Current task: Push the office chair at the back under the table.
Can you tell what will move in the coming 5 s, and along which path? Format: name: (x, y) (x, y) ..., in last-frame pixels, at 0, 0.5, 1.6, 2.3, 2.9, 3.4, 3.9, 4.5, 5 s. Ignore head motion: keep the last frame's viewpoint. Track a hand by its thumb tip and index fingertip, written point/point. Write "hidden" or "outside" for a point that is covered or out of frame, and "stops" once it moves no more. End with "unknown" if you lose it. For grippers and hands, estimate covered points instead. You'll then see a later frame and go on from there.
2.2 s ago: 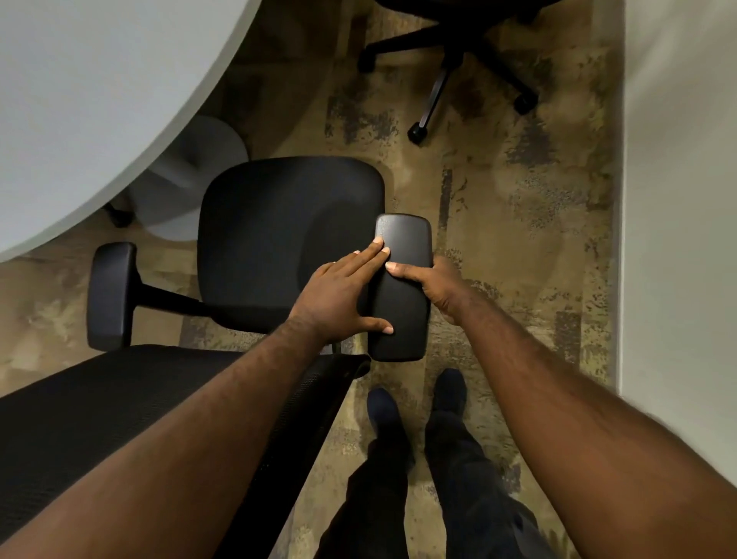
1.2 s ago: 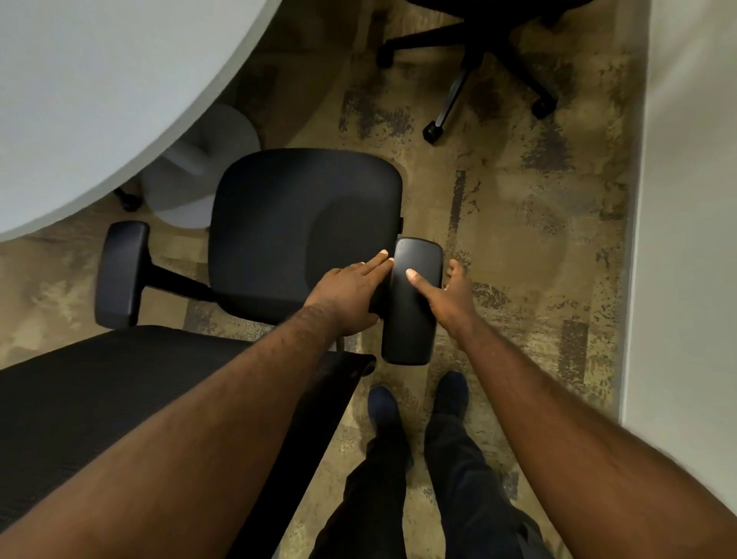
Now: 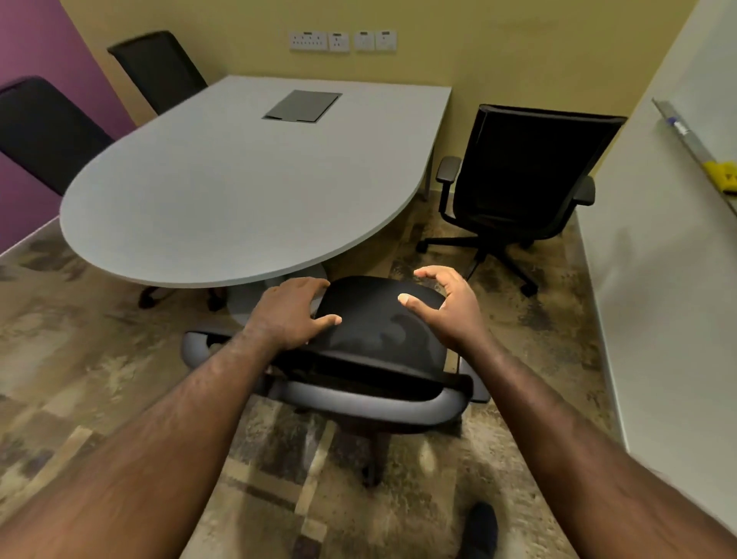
black mesh-back office chair: (363, 369) (352, 371) (370, 331) (369, 304) (382, 297) (399, 295) (401, 282) (393, 271) (386, 266)
left hand: (341, 315)/(327, 277) (285, 354)/(270, 338) (364, 315)/(321, 320) (381, 242)/(343, 261) (432, 221)/(397, 246) (458, 218)/(424, 244) (457, 200)/(424, 225) (456, 177)/(426, 204) (449, 169)/(419, 195)
right hand: (403, 295)/(414, 276) (334, 383)/(355, 379) (431, 311)/(432, 306) (429, 241)/(431, 235) (459, 219)/(464, 211) (481, 218)/(487, 210) (476, 199)/(481, 193) (466, 177)/(470, 172) (458, 170)/(463, 166)

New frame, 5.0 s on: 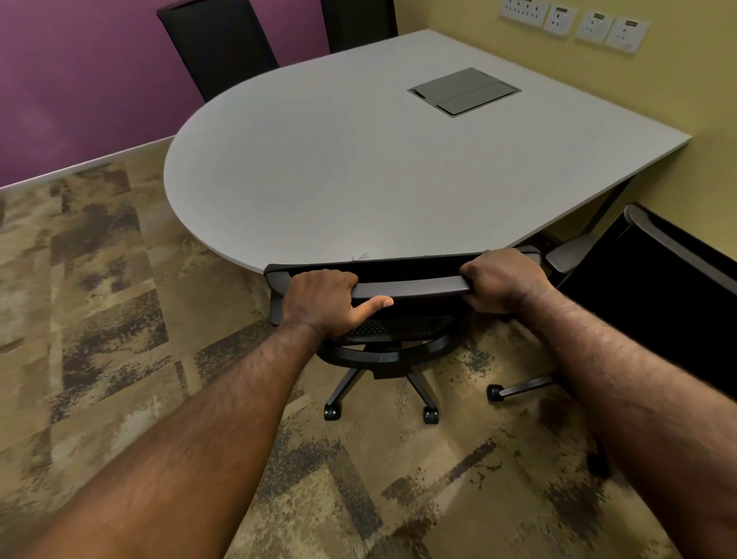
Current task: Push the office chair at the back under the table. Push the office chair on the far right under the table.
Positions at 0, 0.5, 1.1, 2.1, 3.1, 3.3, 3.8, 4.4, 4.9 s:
black mesh-back office chair: (395, 323) (395, 314) (391, 304) (412, 329) stops
black mesh-back office chair: (656, 317) (656, 317) (656, 317) (656, 317) (656, 317) (660, 333) (650, 338) (649, 347) (655, 346)
left hand: (392, 296)/(343, 302) (394, 278)/(348, 286) (393, 260)/(348, 271) (464, 238)/(436, 200) (736, 292)/(721, 246) (722, 293)/(700, 254) (711, 287)/(670, 263) (717, 299)/(659, 271) outside/(686, 285)
right hand: (463, 292)/(474, 290) (462, 277)/(472, 276) (457, 262)/(468, 260) (520, 261)/(565, 206) outside outside outside outside outside

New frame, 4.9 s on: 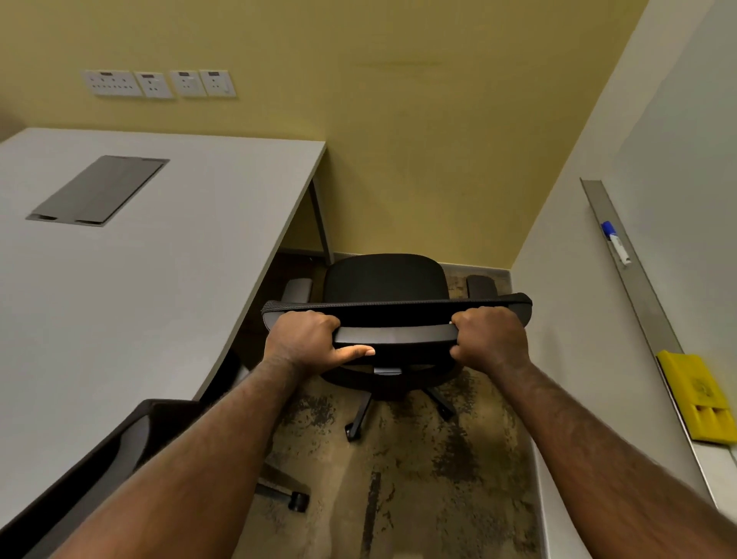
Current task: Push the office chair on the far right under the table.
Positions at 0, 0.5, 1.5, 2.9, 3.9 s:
black mesh-back office chair: (391, 338) (371, 303) (341, 250) (328, 204) (322, 198)
left hand: (375, 347)/(330, 343) (370, 299)/(325, 308) (353, 214)/(318, 240) (345, 149)/(328, 175) (338, 142)/(323, 171)
right hand: (455, 345)/(464, 337) (433, 284)/(436, 278) (384, 202)/(384, 194) (352, 149)/(348, 142) (341, 141)/(338, 136)

